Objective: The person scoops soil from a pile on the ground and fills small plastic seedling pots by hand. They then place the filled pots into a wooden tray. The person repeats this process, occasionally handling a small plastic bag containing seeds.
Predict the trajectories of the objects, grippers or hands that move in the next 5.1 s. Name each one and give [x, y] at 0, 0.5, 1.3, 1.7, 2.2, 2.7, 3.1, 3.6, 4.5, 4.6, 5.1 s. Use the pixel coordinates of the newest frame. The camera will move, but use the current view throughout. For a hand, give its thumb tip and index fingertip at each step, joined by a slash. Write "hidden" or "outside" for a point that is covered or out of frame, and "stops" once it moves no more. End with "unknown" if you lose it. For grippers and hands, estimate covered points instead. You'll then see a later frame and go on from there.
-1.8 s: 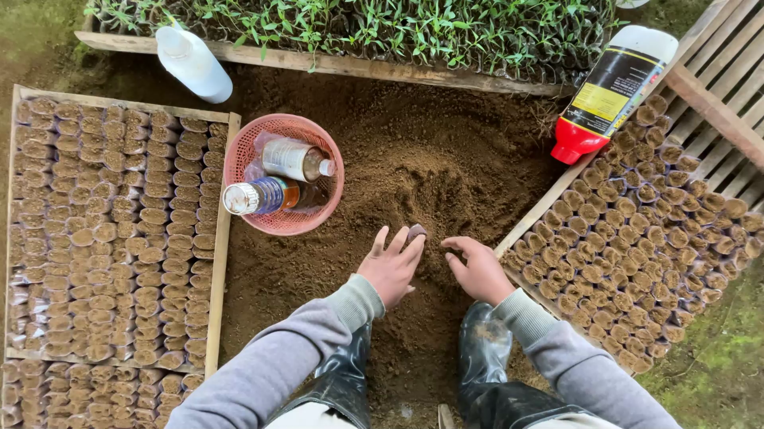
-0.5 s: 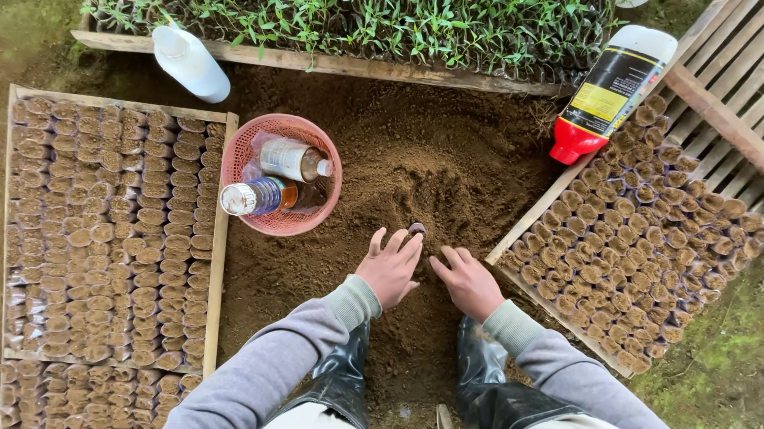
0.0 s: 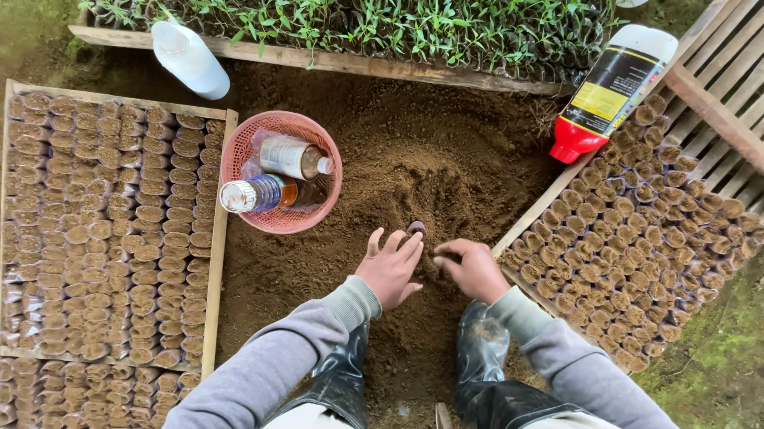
left hand: [420, 285]/[419, 244] [416, 279]/[412, 245] [414, 281]/[412, 246] [418, 278]/[413, 241] [418, 282]/[416, 244] [417, 279]/[420, 247] [413, 286]/[405, 270] [415, 291]/[416, 272] [410, 305]/[409, 287] [407, 306]/[407, 287] [387, 345]/[392, 290]
right hand: [437, 262]/[435, 254] [433, 239]/[426, 224] [449, 248]/[439, 243] [448, 251]/[440, 244] [445, 247]/[435, 241] [429, 278]/[420, 252] [435, 271]/[431, 270] [425, 247]/[418, 236] [415, 269]/[412, 229] stops

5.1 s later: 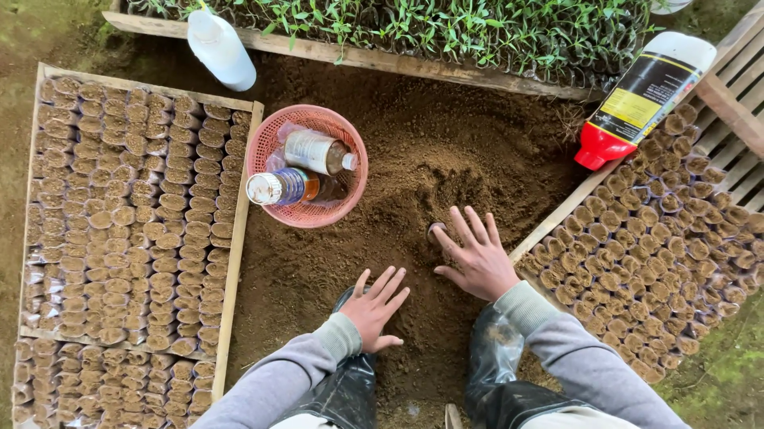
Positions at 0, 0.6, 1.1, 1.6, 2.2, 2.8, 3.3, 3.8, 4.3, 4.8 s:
small soil-filled plastic seedling pot: [437, 232] [438, 233] [441, 235] [417, 278] [439, 304] [436, 312] [430, 310] stops
left hand: [401, 343]/[408, 288] [398, 338]/[408, 290] [402, 332]/[409, 287] [404, 241]/[442, 253] [406, 265]/[452, 272] [397, 272]/[450, 276] [391, 272]/[445, 277] [394, 275]/[447, 281] [391, 277]/[446, 280] [390, 280]/[448, 288]
right hand: [435, 271]/[434, 227] [441, 263]/[436, 226] [435, 244]/[433, 230] [415, 297]/[415, 265] [430, 337]/[437, 321] [430, 344]/[431, 317] [426, 362]/[433, 309] [423, 374]/[428, 317] [428, 378]/[429, 310] [427, 371]/[433, 305]

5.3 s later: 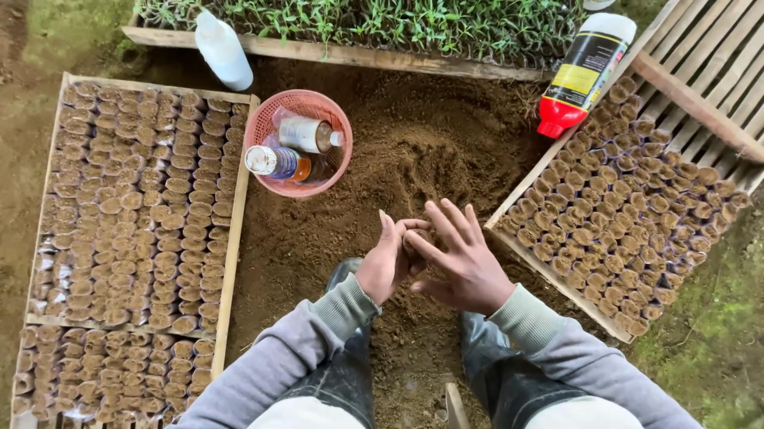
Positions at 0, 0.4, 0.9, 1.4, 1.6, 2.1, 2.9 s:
small soil-filled plastic seedling pot: [414, 243] [413, 243] [409, 245] [410, 244] [411, 244] [424, 249] [435, 244]
left hand: [378, 218]/[430, 226] [377, 215]/[429, 225] [374, 217]/[423, 223] [375, 218]/[424, 225] [375, 218]/[428, 228] [386, 216]/[442, 226] [407, 211]/[447, 226]
right hand: [407, 293]/[405, 232] [411, 286]/[415, 224] [402, 297]/[395, 239] [406, 285]/[407, 226] [407, 286]/[410, 222] [415, 273]/[417, 224] [434, 258]/[434, 240]

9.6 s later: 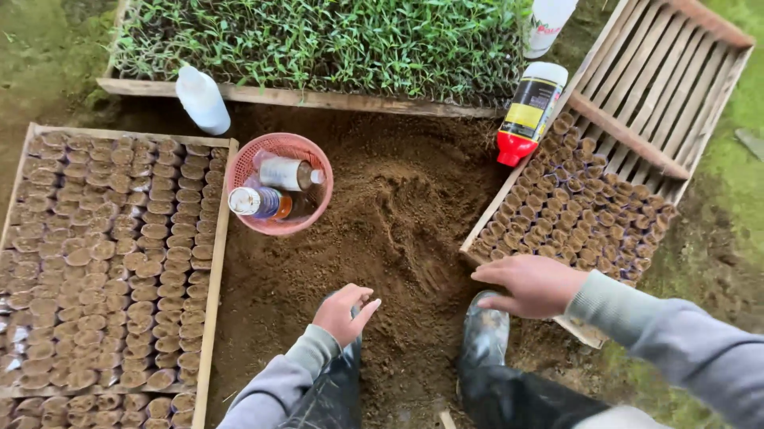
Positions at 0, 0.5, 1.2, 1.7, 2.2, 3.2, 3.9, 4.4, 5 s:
left hand: [377, 304]/[372, 293] [394, 323]/[397, 290] [388, 262]/[390, 235] [376, 199]/[344, 170] [378, 183]/[354, 153] [389, 166]/[373, 136] [397, 181]/[384, 151] [360, 200]/[347, 172] [362, 193]/[350, 179]
right hand: [475, 302]/[473, 284] [400, 258]/[423, 230] [426, 216]/[458, 201] [437, 184]/[452, 173] [449, 145]/[473, 137] [438, 123]/[434, 122] [410, 163]/[408, 148] [442, 182]/[443, 169] [424, 156]/[415, 147]

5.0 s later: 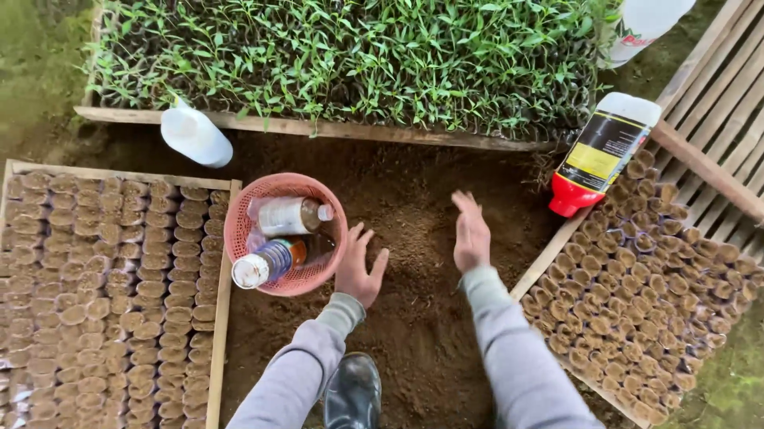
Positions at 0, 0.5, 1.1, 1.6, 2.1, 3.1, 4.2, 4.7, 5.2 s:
small clear plastic bag: hidden hidden hidden hidden hidden hidden [322, 252] [368, 297] [385, 316]
left hand: [386, 252]/[372, 232] [404, 261]/[399, 276] [414, 249]/[410, 261] [434, 382]/[429, 346] outside/[346, 391] [351, 297]/[321, 253] [345, 271]/[331, 255] [358, 296]/[355, 287] [379, 306]/[374, 295]
right hand: [466, 214]/[453, 195] [457, 267]/[431, 266] [431, 251]/[412, 259] [474, 277]/[455, 271] [430, 305]/[432, 294] [429, 253]/[431, 249] [441, 285]/[442, 277] [413, 320]/[414, 314] [394, 317]/[397, 298]

